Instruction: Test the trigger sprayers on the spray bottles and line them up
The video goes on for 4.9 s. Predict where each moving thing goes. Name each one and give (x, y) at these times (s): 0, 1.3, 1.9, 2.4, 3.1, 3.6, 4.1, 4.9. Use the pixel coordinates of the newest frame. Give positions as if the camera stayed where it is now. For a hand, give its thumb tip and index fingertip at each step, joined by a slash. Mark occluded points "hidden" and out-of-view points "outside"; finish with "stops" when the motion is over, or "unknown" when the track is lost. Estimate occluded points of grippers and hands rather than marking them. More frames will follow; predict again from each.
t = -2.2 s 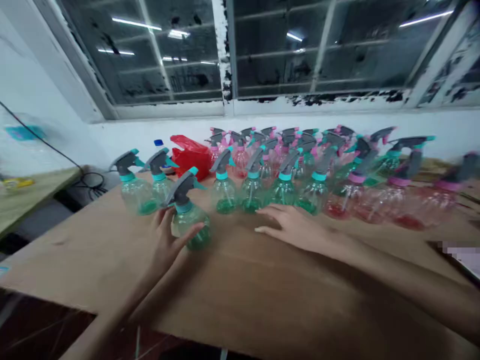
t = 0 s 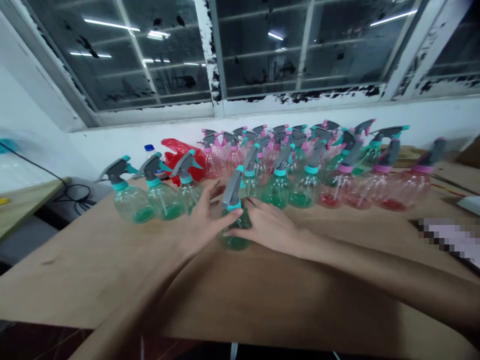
green spray bottle: (236, 220) (285, 216) stops
left hand: (241, 212)/(223, 181) (305, 201)/(315, 186) (305, 203)/(317, 184) (297, 204)/(310, 188) (297, 205)/(302, 207) (296, 206)/(302, 206) (294, 205)/(305, 198) (295, 205)/(304, 199)
right hand: (230, 230)/(238, 207) (273, 246)/(275, 211) (273, 251)/(273, 212) (305, 244)/(296, 212) stops

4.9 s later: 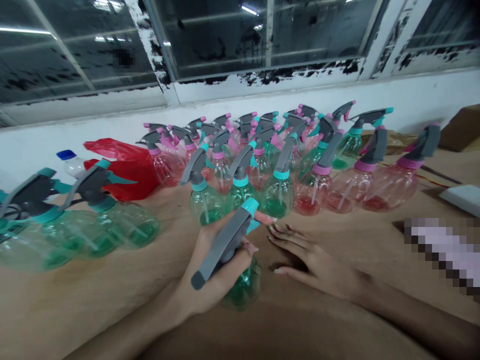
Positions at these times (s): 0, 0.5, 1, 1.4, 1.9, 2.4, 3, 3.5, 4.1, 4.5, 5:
green spray bottle: (236, 264) (231, 264) (234, 260) (234, 260) (234, 261) (234, 260) (233, 261) (232, 258) stops
left hand: (253, 246)/(264, 238) (247, 241)/(264, 228) (245, 241)/(261, 213) (244, 244)/(263, 212) (245, 245)/(267, 216) (243, 246)/(264, 219) (243, 246)/(266, 222) unknown

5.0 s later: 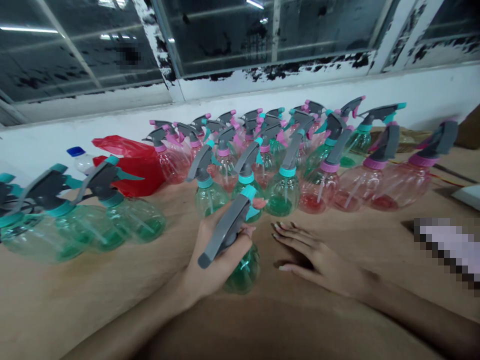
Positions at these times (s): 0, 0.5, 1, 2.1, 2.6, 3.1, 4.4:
left hand: (248, 231)/(255, 229) (246, 231)/(258, 222) (245, 234)/(263, 208) (244, 234)/(261, 215) (245, 231)/(257, 209) (261, 236)/(263, 205) (250, 241)/(266, 211)
right hand: (286, 269)/(274, 235) (286, 269)/(274, 235) (286, 270)/(274, 235) (286, 270)/(275, 235) (286, 269)/(274, 234) (287, 273)/(272, 239) (255, 316)/(241, 235)

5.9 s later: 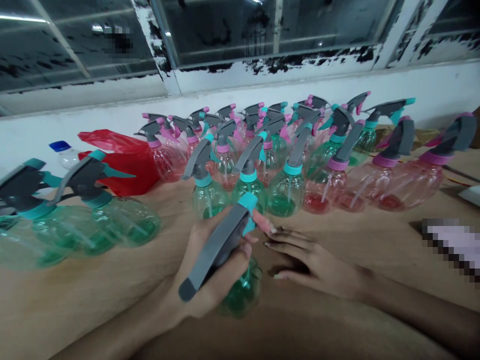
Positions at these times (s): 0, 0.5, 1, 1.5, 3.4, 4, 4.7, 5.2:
green spray bottle: (234, 267) (237, 267) (237, 267) (237, 266) (236, 265) (155, 247) (165, 209) (166, 202)
left hand: (252, 243)/(263, 240) (259, 249)/(272, 215) (260, 248)/(273, 225) (258, 246)/(274, 217) (252, 239)/(262, 237) unknown

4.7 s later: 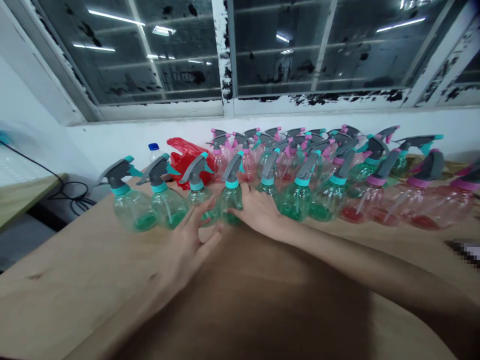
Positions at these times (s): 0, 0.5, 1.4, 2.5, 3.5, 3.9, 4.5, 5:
green spray bottle: (268, 190) (267, 193) (263, 195) (299, 242) (301, 235) stops
left hand: (222, 226)/(216, 197) (242, 219)/(242, 210) (239, 229)/(251, 235) (323, 222)/(338, 208) (319, 221)/(337, 203) (318, 220)/(330, 220) (324, 216)/(335, 201) (324, 215)/(336, 203)
right hand: (231, 206)/(241, 188) (259, 203)/(265, 193) (255, 197)/(273, 188) (309, 284)/(307, 232) (337, 249)/(323, 234) stops

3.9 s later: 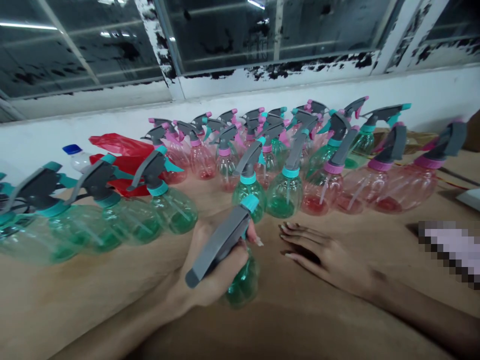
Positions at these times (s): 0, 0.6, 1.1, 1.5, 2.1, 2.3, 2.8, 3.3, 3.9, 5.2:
left hand: (244, 245)/(258, 245) (254, 238)/(270, 214) (254, 237)/(273, 216) (252, 237)/(269, 233) (252, 236)/(273, 239) (250, 238)/(267, 241) (243, 232)/(256, 228) (248, 237)/(268, 220) (250, 235)/(268, 220) (251, 232)/(272, 221)

